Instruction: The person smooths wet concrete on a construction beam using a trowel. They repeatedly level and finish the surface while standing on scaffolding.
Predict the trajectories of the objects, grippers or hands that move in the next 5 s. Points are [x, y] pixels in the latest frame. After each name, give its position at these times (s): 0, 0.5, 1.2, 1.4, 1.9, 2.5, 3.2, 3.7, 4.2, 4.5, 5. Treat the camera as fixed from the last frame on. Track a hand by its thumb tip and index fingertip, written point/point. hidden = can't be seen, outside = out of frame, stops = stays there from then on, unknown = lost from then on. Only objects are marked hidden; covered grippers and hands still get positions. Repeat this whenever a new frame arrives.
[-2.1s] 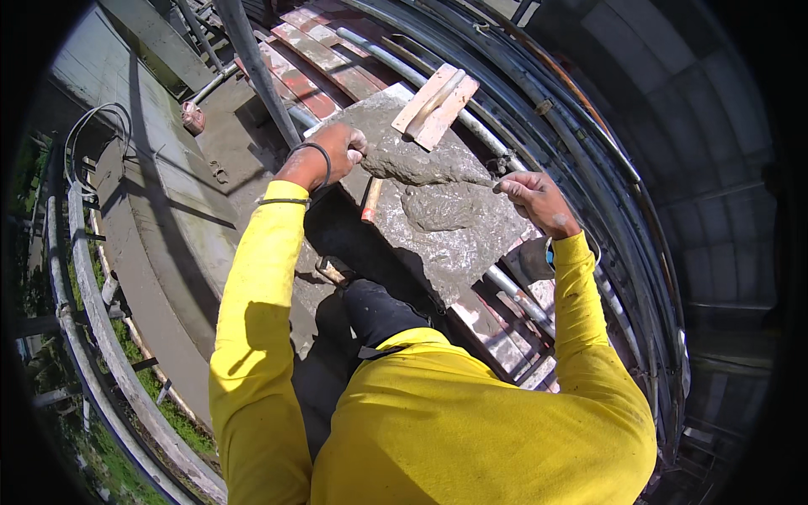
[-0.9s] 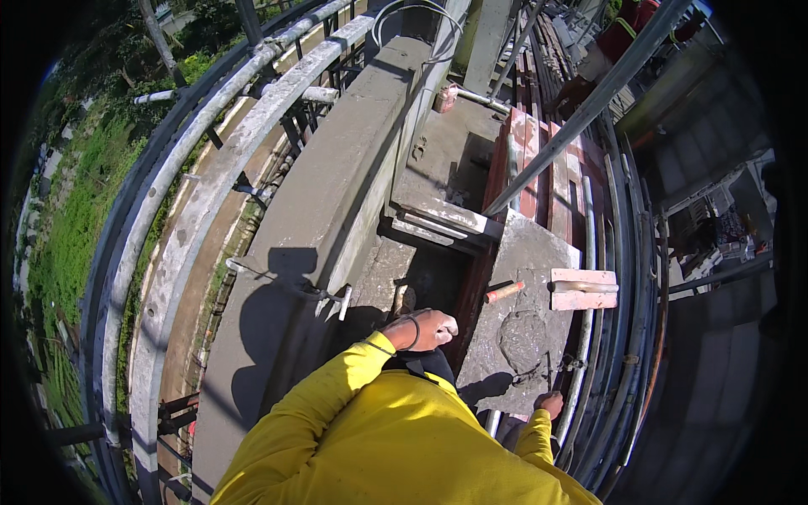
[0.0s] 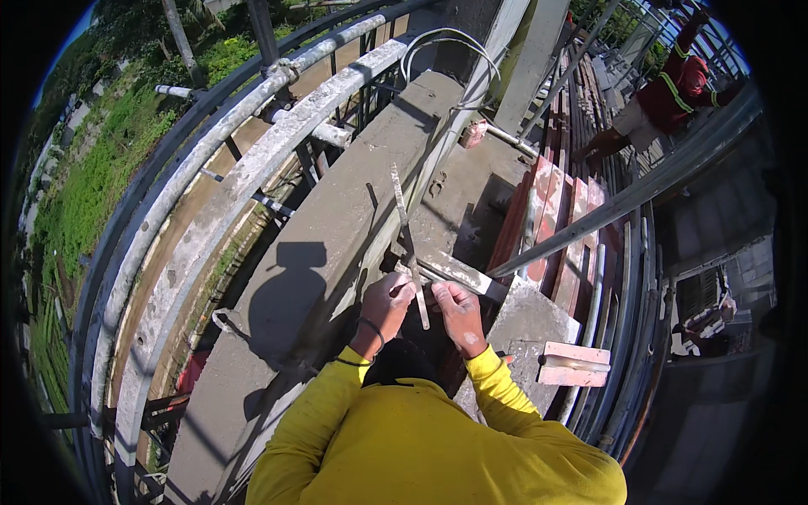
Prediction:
thin flat metal strip: [409, 246] [416, 180] [437, 123] [415, 118] [407, 139] [408, 155] [390, 176] [367, 198] [349, 230] [335, 248] [315, 277]
left hand: [412, 287]/[407, 283] [417, 236]/[415, 234] [388, 347]/[388, 340] [367, 373]/[364, 366] [344, 403]/[343, 396] [330, 411]/[329, 404] [325, 413]/[324, 407] [319, 422]/[317, 415] [316, 430]/[315, 423] stops
right hand: [436, 287]/[428, 290] [417, 163]/[415, 169] [412, 103]/[412, 100] [398, 105]/[397, 102] [383, 127]/[382, 122] [389, 140]/[390, 136] [377, 160]/[377, 157] [354, 184]/[353, 180] [331, 214]/[333, 209] [318, 233]/[320, 224] [301, 260]/[302, 255]

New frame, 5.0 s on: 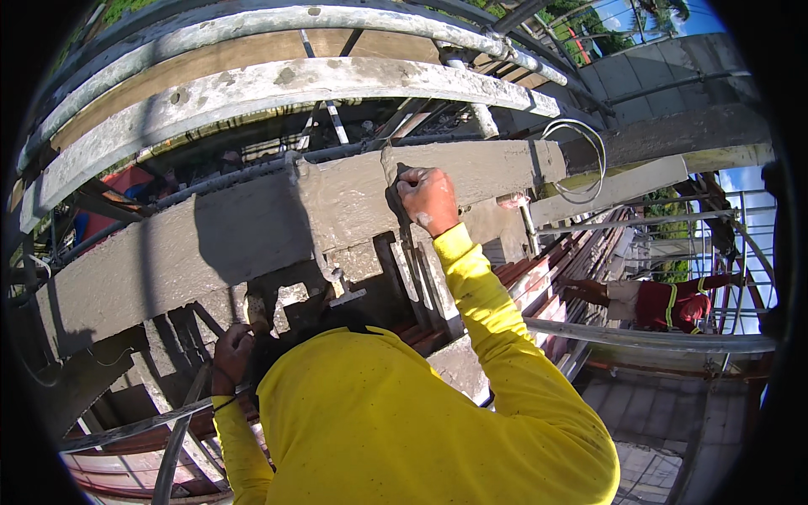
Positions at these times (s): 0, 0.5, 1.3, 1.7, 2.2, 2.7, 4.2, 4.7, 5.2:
thin flat metal strip: [399, 206] [361, 223] [493, 172] [477, 177] [420, 186] [336, 220] [408, 196] [395, 205] [434, 191]
left hand: [248, 337]/[249, 329] [242, 339]/[244, 329] [254, 332]/[253, 324] [258, 326]/[258, 318] [245, 325]/[247, 317] [240, 322]/[243, 317] [253, 331]/[252, 323] stops
right hand: [404, 183]/[404, 179] [360, 204]/[361, 199] [495, 167]/[494, 163] [479, 169]/[477, 166] [422, 181]/[422, 176] [338, 211]/[339, 204] [407, 194]/[411, 188] [362, 198]/[362, 197] [431, 176]/[431, 173]

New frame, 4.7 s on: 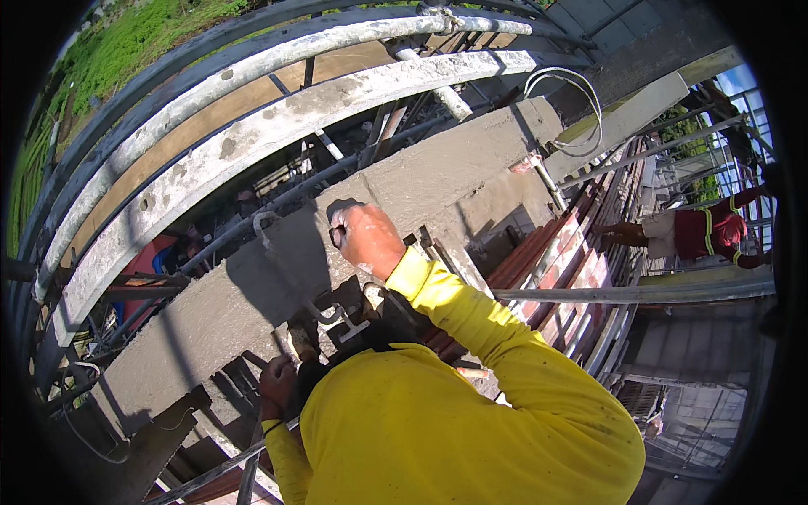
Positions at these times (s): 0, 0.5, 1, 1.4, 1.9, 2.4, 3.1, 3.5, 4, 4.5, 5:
thin flat metal strip: [379, 227] [416, 197] [467, 172] [490, 162] [502, 155] [506, 153] [529, 154] [481, 162] [414, 187] [289, 279] [333, 252]
left hand: [288, 368]/[288, 360] [294, 370]/[292, 363] [300, 371]/[300, 367] [304, 372]/[304, 365] [310, 370]/[306, 362] [316, 367]/[310, 362] [335, 351]/[329, 346] [422, 315]/[410, 297] [423, 268]/[410, 262] [323, 315]/[306, 315] [366, 292]/[352, 285]
right hand: [344, 231]/[344, 230] [409, 183]/[409, 180] [463, 159]/[462, 155] [486, 150]/[485, 146] [501, 146]/[499, 141] [505, 138]/[503, 134] [534, 132]/[536, 135] [499, 139]/[497, 136] [423, 171]/[409, 173] [475, 193]/[464, 192] [478, 215]/[471, 218]

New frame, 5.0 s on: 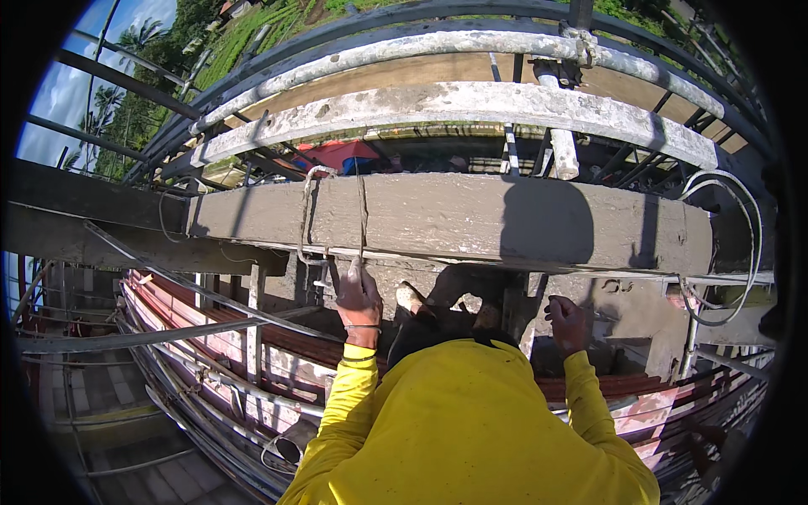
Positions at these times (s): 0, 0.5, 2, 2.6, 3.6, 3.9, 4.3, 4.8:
thin flat metal strip: [362, 225] [349, 222] [528, 231] [503, 216] [577, 269] [653, 261] [693, 280] [702, 276]
left hand: [364, 271]/[357, 257] [348, 265]/[341, 252] [506, 292]/[506, 272] [470, 283]/[468, 260] [529, 302]/[549, 271] [579, 315]/[604, 284] [490, 328]/[502, 316] [442, 329]/[451, 317]
right hand: [554, 302]/[550, 301] [556, 321]/[553, 323] [553, 334]/[551, 337] [550, 331]/[549, 333] [599, 268]/[599, 268] [656, 264]/[651, 267] [707, 267]/[711, 269] [714, 257]/[718, 259]

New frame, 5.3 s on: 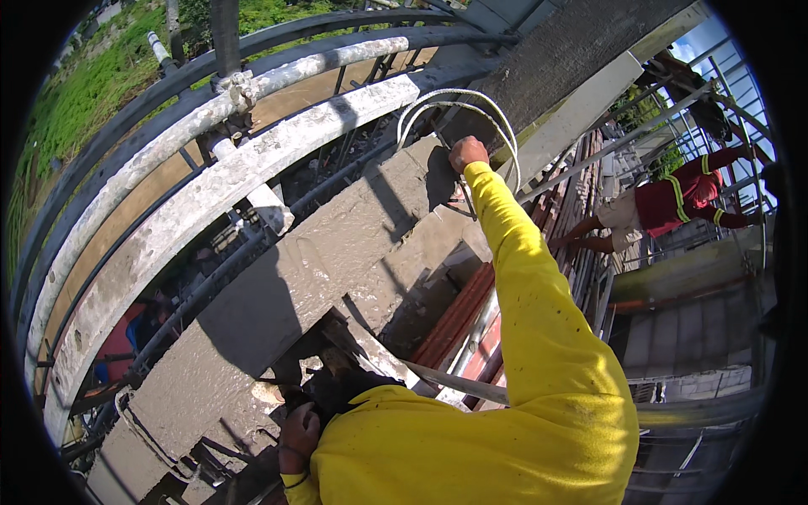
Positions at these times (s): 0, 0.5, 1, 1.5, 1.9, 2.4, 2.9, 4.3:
thin flat metal strip: [456, 170] [451, 187] [438, 185] [443, 178] [432, 201] [448, 160] [444, 191] [439, 173]
left hand: [315, 417]/[310, 404] [310, 419]/[306, 407] [304, 424]/[298, 410] [300, 422]/[293, 409] [301, 422]/[294, 409] [295, 422]/[289, 408] [297, 422]/[290, 408] [291, 428]/[283, 415]
right hand: [458, 152]/[460, 150] [447, 164]/[447, 160] [436, 166]/[438, 163] [442, 166]/[446, 164] [429, 180]/[431, 173] [445, 155]/[451, 151] [442, 171]/[443, 166] [434, 163]/[438, 158]

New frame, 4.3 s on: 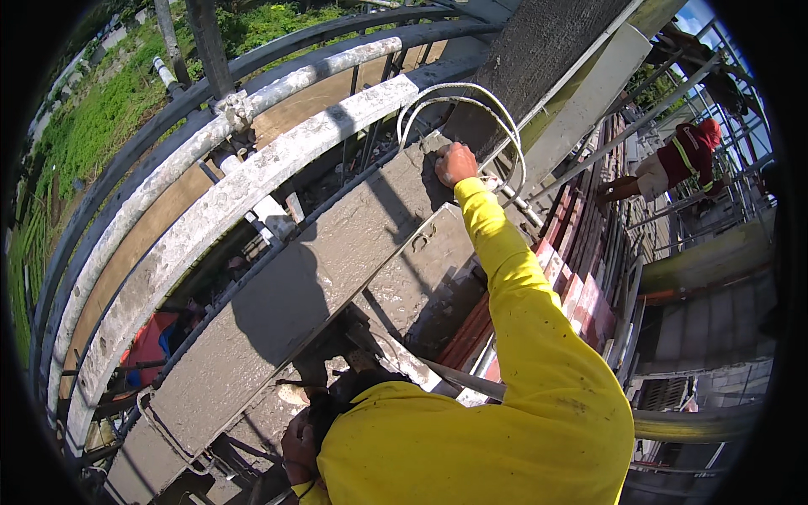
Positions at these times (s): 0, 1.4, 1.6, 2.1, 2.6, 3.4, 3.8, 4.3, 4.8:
thin flat metal strip: [447, 170] [422, 186] [399, 214] [451, 176] [428, 198] [413, 204] [403, 202] [383, 206] [448, 156]
right hand: [441, 161]/[444, 155] [420, 185]/[422, 184] [391, 210]/[391, 205] [445, 171]/[444, 169] [426, 188]/[424, 182] [420, 199]/[418, 194] [401, 199]/[401, 197] [386, 200]/[384, 196] [448, 152]/[451, 151]

